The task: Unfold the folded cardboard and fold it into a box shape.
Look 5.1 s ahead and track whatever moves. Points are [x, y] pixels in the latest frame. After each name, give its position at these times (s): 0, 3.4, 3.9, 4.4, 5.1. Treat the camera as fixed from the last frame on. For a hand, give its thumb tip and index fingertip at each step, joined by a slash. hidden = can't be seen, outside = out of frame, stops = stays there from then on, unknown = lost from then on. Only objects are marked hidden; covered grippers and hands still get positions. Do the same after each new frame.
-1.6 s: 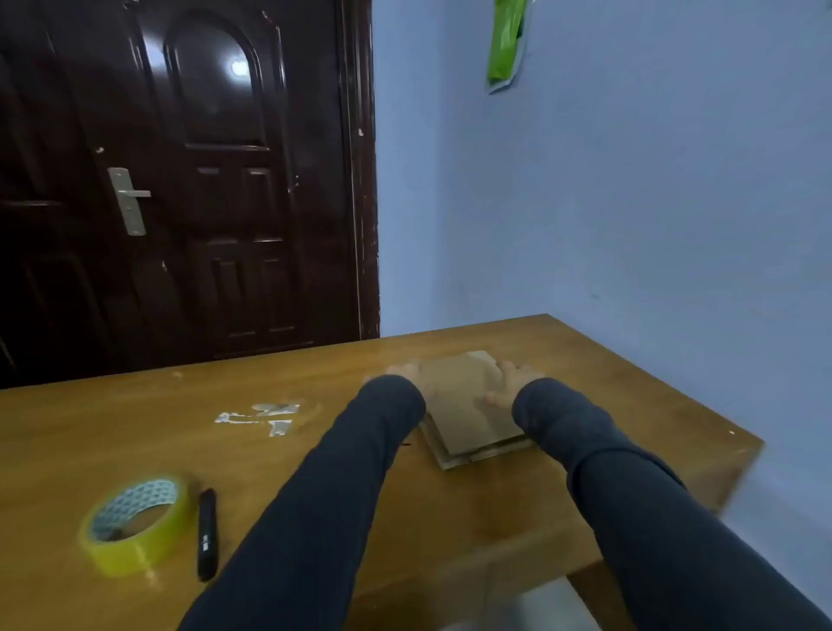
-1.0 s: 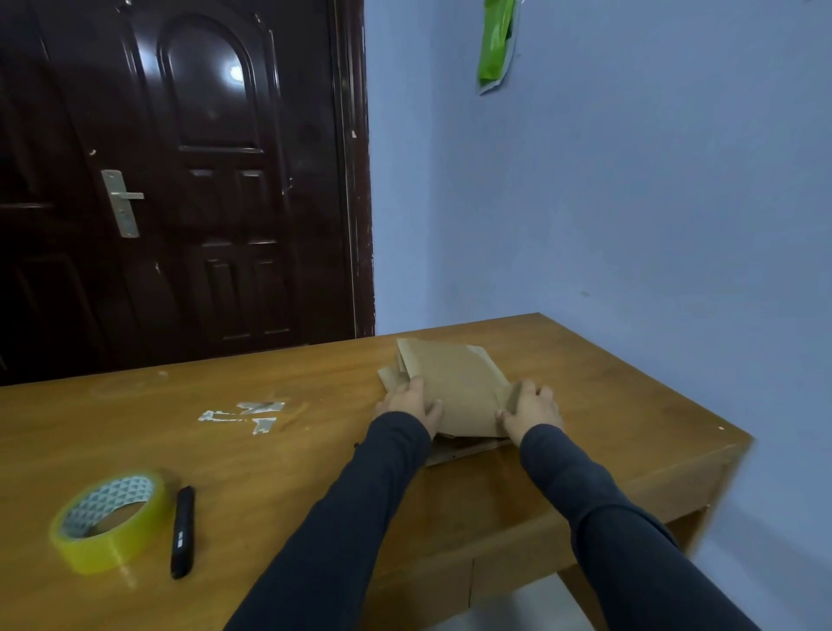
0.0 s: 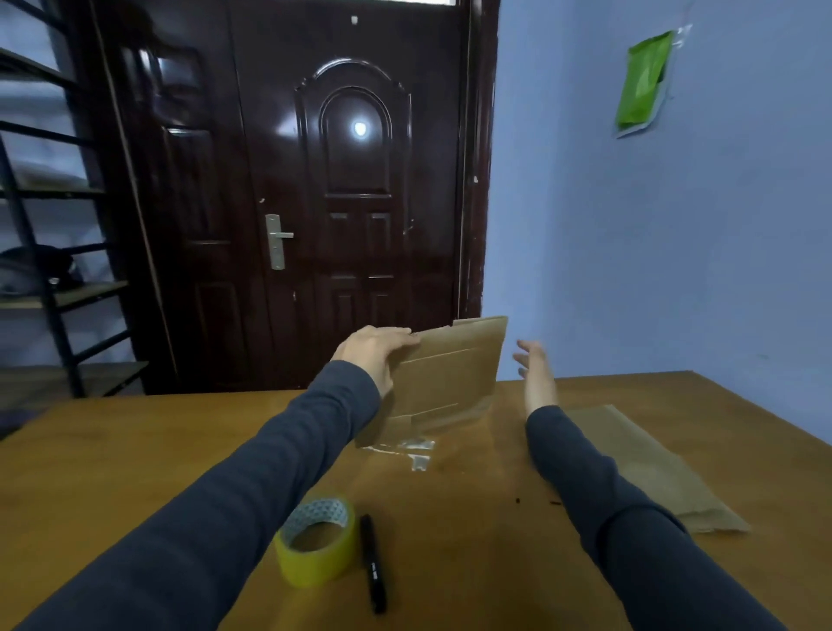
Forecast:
small brown cardboard box: [435, 380] hidden hidden [449, 424] [448, 428]

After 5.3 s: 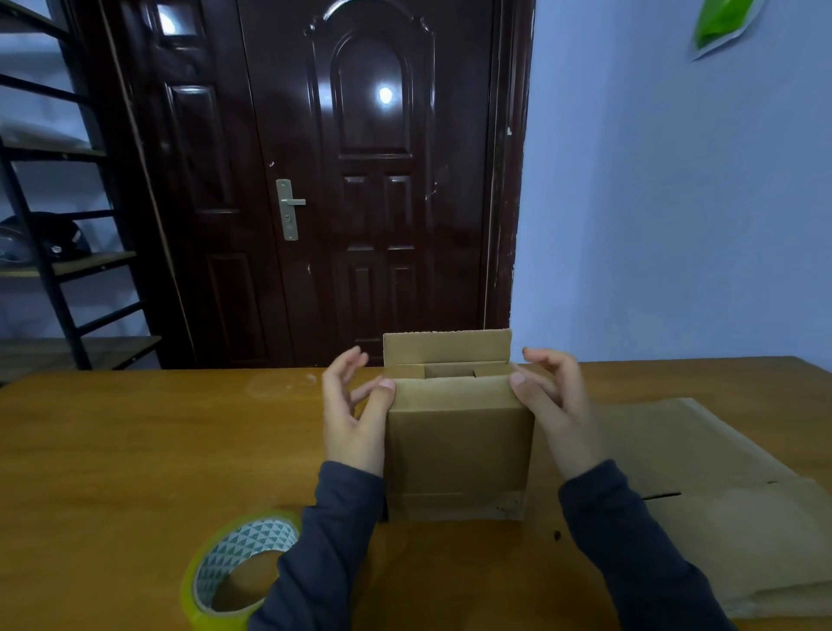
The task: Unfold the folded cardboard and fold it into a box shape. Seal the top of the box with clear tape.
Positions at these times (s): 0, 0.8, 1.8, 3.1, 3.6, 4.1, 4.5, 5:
small brown cardboard box: [455, 429] [457, 441] [458, 444] [477, 451] [449, 451] [417, 450] [423, 449] [485, 449]
yellowish roll of clear tape: [243, 572] [243, 572] [253, 574] [464, 322] [487, 329] [513, 337] [514, 340] [536, 330]
left hand: [386, 379]/[363, 344] [403, 388]/[411, 382] [299, 627]/[303, 558] [423, 315]/[471, 320] unknown
right hand: [515, 378]/[514, 353] [515, 375]/[487, 380] [519, 371]/[489, 371] [508, 356]/[487, 343] unknown

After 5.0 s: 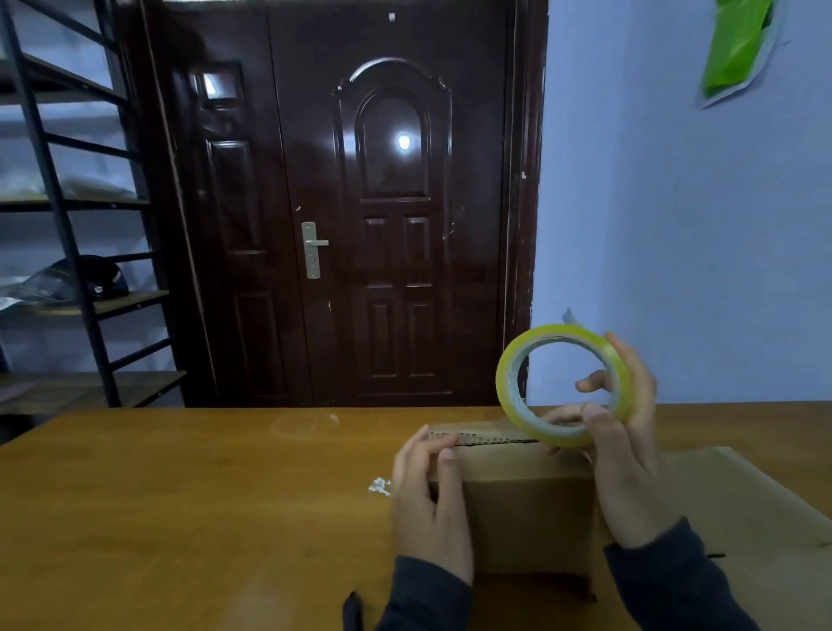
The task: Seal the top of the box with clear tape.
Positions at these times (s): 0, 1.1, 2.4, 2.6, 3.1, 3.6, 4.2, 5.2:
small brown cardboard box: [514, 501] [518, 531] [521, 533] [521, 533] [522, 535] [527, 534] [531, 532] [536, 531]
yellowish roll of clear tape: [564, 385] [519, 432] [513, 431] [527, 431] [526, 431] [527, 429] stops
left hand: [446, 447]/[466, 437] [445, 436]/[490, 474] [425, 468]/[432, 483] [427, 476]/[428, 485] [446, 490]/[452, 492] [446, 482]/[451, 460] [447, 500]/[464, 443] [544, 534]/[458, 456]
right hand: [594, 402]/[609, 332] [549, 425]/[539, 363] [540, 421]/[542, 410] [553, 411]/[554, 398] [551, 412]/[553, 397] [548, 408]/[545, 413] [544, 412]/[546, 410] [541, 433]/[539, 437]

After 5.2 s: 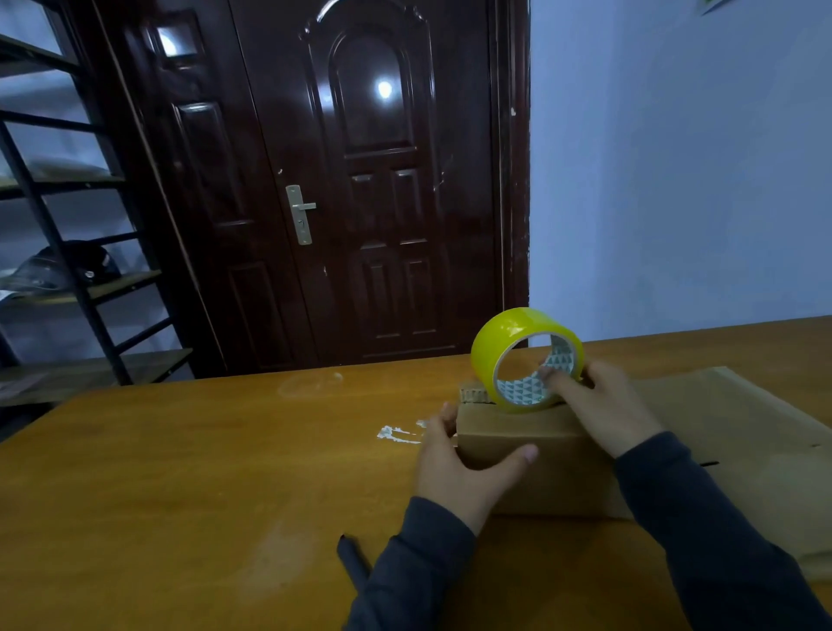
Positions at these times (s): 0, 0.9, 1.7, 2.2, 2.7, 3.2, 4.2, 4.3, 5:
small brown cardboard box: [536, 455] [523, 461] [517, 461] [514, 460] [514, 459] [515, 460] [449, 470] stops
yellowish roll of clear tape: [526, 359] [568, 365] [537, 362] [587, 349] [605, 358] [605, 364] [525, 379] [523, 379] [539, 394]
left hand: [543, 457]/[458, 396] [527, 454]/[453, 401] [513, 448]/[437, 400] [517, 457]/[432, 400] [509, 455]/[429, 397] [514, 457]/[430, 400] [461, 399]/[452, 362] [480, 406]/[464, 365] [479, 415]/[471, 378]
right hand: [537, 366]/[536, 371] [586, 336]/[584, 320] [545, 367]/[543, 377] [615, 343]/[608, 346] [641, 350]/[646, 334] [642, 358]/[646, 338] [552, 386]/[559, 344] [550, 381]/[557, 342] [508, 411]/[525, 412]

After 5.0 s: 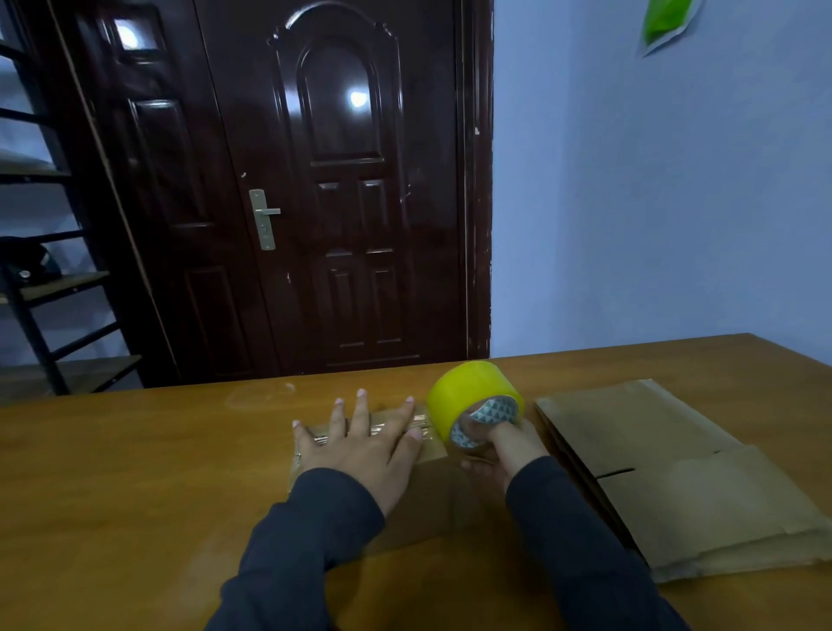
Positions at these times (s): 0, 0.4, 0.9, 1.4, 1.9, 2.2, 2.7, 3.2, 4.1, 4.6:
small brown cardboard box: [383, 484] [384, 482] [377, 482] [366, 475] [357, 472] [363, 473] [357, 471] stops
yellowish roll of clear tape: [474, 406] [481, 415] [472, 430] [467, 446] [461, 480] stops
black utility knife: [254, 572] [254, 572] [254, 572] [254, 572] [254, 572] outside [488, 494] [447, 462] [559, 565] outside
left hand: [417, 426]/[412, 390] [416, 427]/[413, 391] [409, 426]/[413, 390] [400, 420]/[402, 391] stops
right hand: [448, 422]/[466, 423] [460, 430]/[482, 432] [491, 427]/[507, 407] [460, 460]/[510, 441] [398, 506]/[399, 477] [297, 629]/[317, 589] [490, 481]/[476, 471] [452, 427]/[453, 430] [539, 487]/[551, 488] [494, 458]/[518, 439]

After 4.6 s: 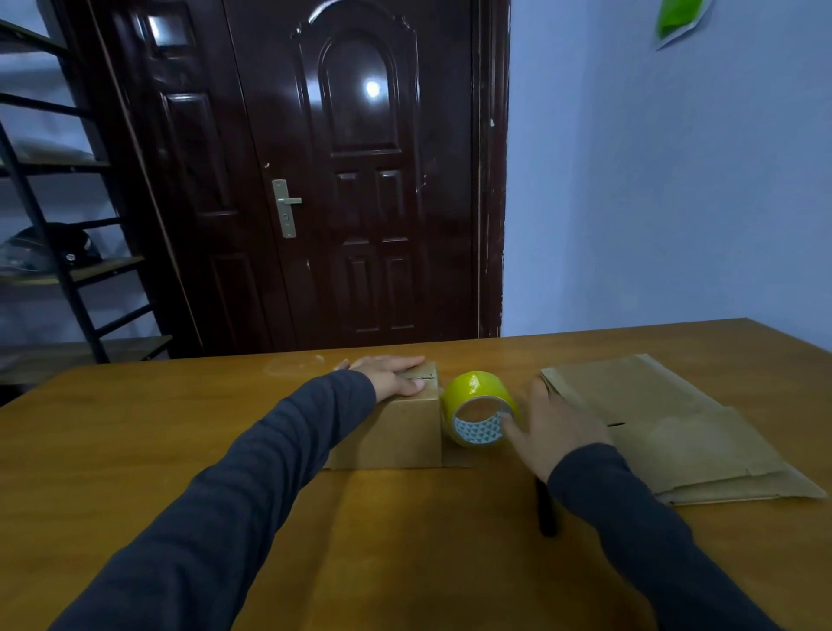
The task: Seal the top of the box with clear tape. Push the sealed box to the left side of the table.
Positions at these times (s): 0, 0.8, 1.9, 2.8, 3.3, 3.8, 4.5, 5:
small brown cardboard box: [385, 420] [388, 421] [388, 420] [388, 418] [381, 409] [374, 378] [384, 409] [366, 377]
yellowish roll of clear tape: [478, 409] [485, 390] stops
left hand: [423, 381]/[423, 356] [421, 382]/[424, 358] [422, 383]/[425, 356] [412, 345]/[396, 344] [279, 391]/[313, 395] [278, 386]/[318, 367] [351, 433]/[331, 402] [346, 403]/[319, 386]
right hand: [502, 408]/[523, 395] [488, 404]/[477, 364] [436, 397]/[427, 394] [424, 394]/[438, 378] [459, 370]/[437, 373] [451, 370]/[432, 370] [424, 435]/[436, 391] [408, 399]/[423, 360]

